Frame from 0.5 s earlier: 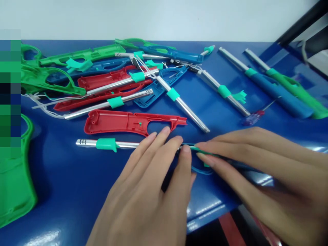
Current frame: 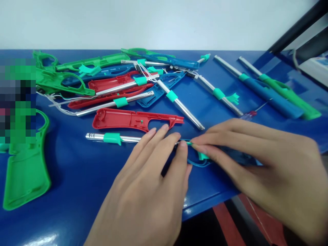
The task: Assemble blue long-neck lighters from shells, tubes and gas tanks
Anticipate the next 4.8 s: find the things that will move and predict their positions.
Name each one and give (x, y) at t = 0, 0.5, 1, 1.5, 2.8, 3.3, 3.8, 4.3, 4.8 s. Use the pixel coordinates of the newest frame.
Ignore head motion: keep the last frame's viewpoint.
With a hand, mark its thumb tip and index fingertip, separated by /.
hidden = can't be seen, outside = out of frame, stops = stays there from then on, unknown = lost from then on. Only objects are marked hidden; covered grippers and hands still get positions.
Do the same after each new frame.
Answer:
blue lighter half-shell with metal tube and green trigger: (197, 153) (205, 151) (204, 158) (214, 160) (207, 160) (205, 171) stops
left hand: (183, 165)/(186, 144) (186, 167)/(192, 146) (192, 171)/(199, 145) (196, 172)/(212, 149) (192, 172)/(205, 150) unknown
right hand: (204, 145)/(195, 147) (228, 158)/(224, 137) (226, 171)/(223, 151) (224, 171)/(219, 140) (219, 172)/(218, 141) unknown

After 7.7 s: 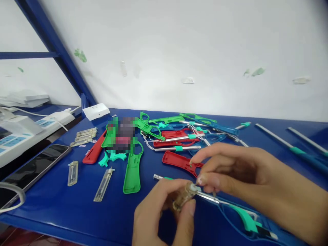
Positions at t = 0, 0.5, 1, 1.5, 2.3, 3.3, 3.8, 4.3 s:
clear gas tank: hidden hidden (184, 195) (189, 194) (191, 199) (189, 201) (184, 196) (186, 198)
right hand: (199, 183)/(190, 167) (196, 182)/(194, 177) (195, 185)/(194, 183) (201, 200)/(205, 176) (200, 198)/(194, 189) (192, 199)/(193, 191) (193, 192)/(192, 189) (193, 187)/(186, 180)

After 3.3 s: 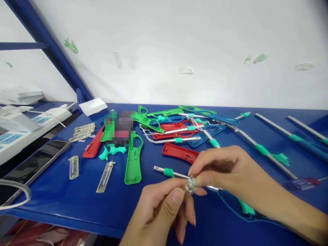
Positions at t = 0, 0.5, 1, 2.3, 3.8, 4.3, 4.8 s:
clear gas tank: (189, 188) (184, 184) (185, 185) (182, 186) hidden hidden (175, 193)
left hand: (184, 184)/(206, 196) (182, 182)/(202, 190) (183, 182)/(201, 192) (181, 182)/(197, 189) unknown
right hand: (192, 185)/(192, 178) (192, 179)/(192, 176) (193, 174)/(185, 168) (174, 141)/(181, 143) (184, 181)/(175, 182) (187, 181)/(176, 185) (176, 172)/(179, 191)

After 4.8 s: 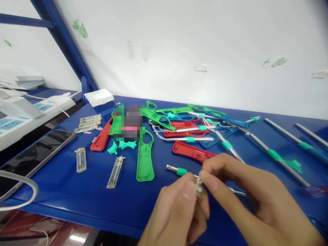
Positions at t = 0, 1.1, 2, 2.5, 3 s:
clear gas tank: (197, 193) (198, 193) (197, 193) (200, 194) (206, 198)
small white plastic valve connector: (199, 181) (213, 184) (217, 189) (218, 192) hidden
left hand: (192, 176)/(205, 219) (221, 191)/(219, 206) (213, 192)/(216, 202) (222, 197)/(221, 206) (226, 197)/(225, 211)
right hand: (200, 172)/(202, 191) (212, 174)/(217, 197) unknown

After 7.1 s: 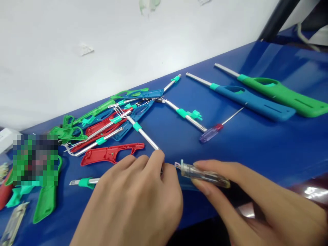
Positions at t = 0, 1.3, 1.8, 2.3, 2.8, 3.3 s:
left hand: (156, 191)/(165, 191) (151, 181)/(173, 169) unknown
right hand: (204, 181)/(199, 170) (207, 174)/(199, 167) unknown

